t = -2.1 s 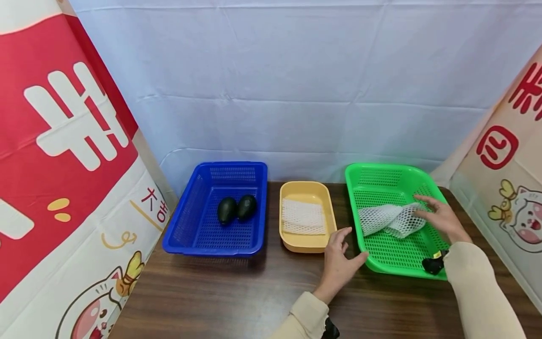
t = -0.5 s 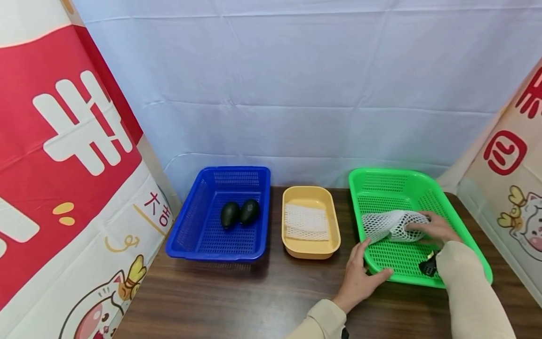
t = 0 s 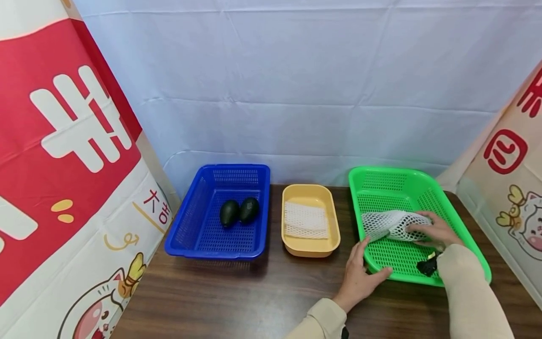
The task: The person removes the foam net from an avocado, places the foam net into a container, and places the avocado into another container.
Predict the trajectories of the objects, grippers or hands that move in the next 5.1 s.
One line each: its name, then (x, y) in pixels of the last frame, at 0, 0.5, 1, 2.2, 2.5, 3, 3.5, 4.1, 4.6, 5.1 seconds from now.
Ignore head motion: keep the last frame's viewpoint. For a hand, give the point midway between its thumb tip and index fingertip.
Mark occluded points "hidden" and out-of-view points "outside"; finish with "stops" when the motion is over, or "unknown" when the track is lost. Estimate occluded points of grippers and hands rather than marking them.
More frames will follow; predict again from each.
white foam net sleeve: (411, 226) (411, 225) (413, 224) (419, 222) (422, 220) (429, 217) (434, 213) (437, 209) (427, 212) (406, 221)
dark green avocado: (413, 226) (414, 225) (416, 224) (424, 221) (426, 219) (434, 216) (440, 212) (443, 210) (434, 213) (415, 222)
left hand: (386, 250) (381, 247) (380, 247) (381, 246) (381, 237) (381, 224) (380, 221) stops
right hand: (414, 221) (416, 219) (418, 219) (428, 214) (432, 213) (438, 210) (444, 207) (448, 206) (440, 210) (420, 217)

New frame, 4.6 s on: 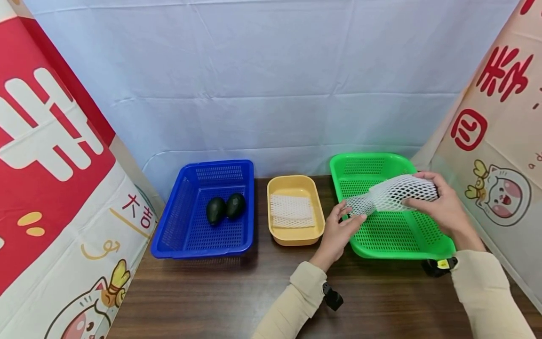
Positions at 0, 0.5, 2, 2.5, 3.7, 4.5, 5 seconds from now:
white foam net sleeve: (403, 193) (385, 203) (354, 219) (339, 224) (315, 236) (301, 256) (298, 264)
dark green avocado: (410, 193) (393, 203) (358, 219) (342, 225) (316, 237) (303, 257) (300, 264)
left hand: (360, 206) (358, 204) (350, 210) (337, 215) (315, 231) (300, 248) (295, 257)
right hand: (415, 190) (398, 198) (367, 214) (362, 214) (338, 234) (323, 251) (318, 261)

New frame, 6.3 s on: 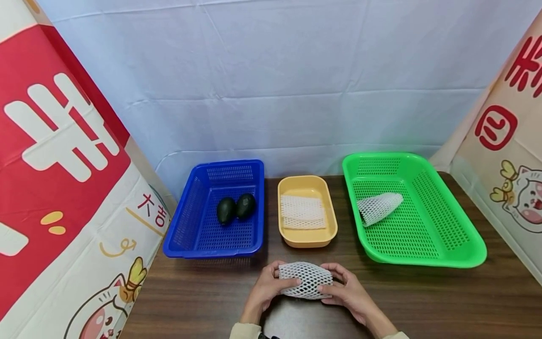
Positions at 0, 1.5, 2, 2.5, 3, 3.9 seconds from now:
white foam net sleeve: (305, 280) (309, 279) (310, 279) (313, 279) (320, 278) (321, 254)
dark green avocado: (307, 281) (307, 280) (307, 279) (306, 278) (301, 278) (291, 256)
left hand: (303, 275) (302, 276) (310, 278) (305, 276) (305, 275) (296, 256)
right hand: (325, 274) (332, 273) (332, 274) (338, 272) (341, 267) (342, 250)

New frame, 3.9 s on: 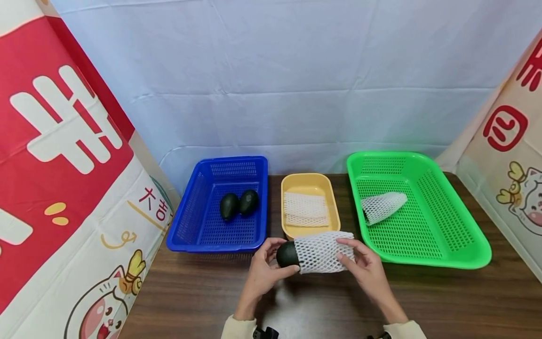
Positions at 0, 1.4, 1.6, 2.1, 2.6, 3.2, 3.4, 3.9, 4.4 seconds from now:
white foam net sleeve: (324, 252) (310, 210) (308, 210) (305, 209) stops
dark green avocado: (293, 253) (241, 210) (241, 211) (242, 217) (244, 220) (244, 226) stops
left hand: (298, 253) (248, 211) (248, 212) (252, 218) (254, 218) (252, 227) stops
right hand: (344, 249) (326, 209) (323, 209) (319, 208) (313, 212) (314, 214) (313, 214) (312, 214) (308, 213)

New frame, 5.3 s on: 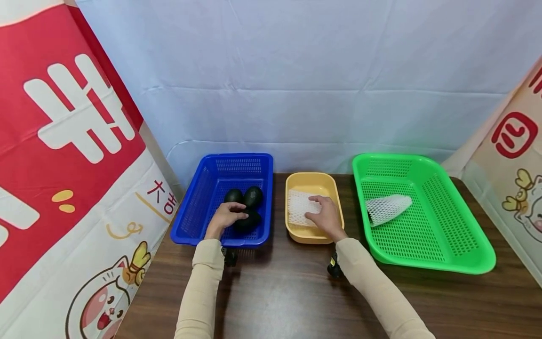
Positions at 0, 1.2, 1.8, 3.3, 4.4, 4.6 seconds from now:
left hand: (252, 211) (249, 198) (261, 185) (353, 230) (378, 242) (381, 242)
right hand: (313, 206) (316, 200) (324, 190) (376, 180) (394, 187) (398, 189)

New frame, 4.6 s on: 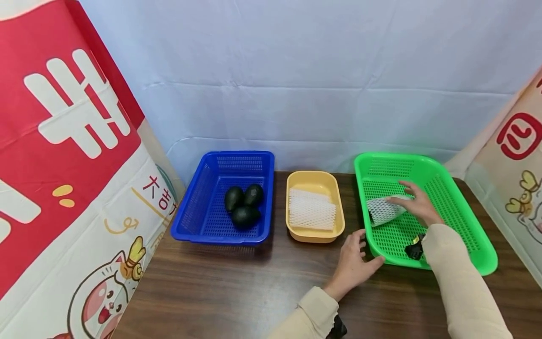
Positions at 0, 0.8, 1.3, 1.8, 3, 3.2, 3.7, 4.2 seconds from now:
right hand: (399, 189) (397, 199) (394, 201) (387, 205) (387, 206) (388, 205) (392, 200) (397, 193)

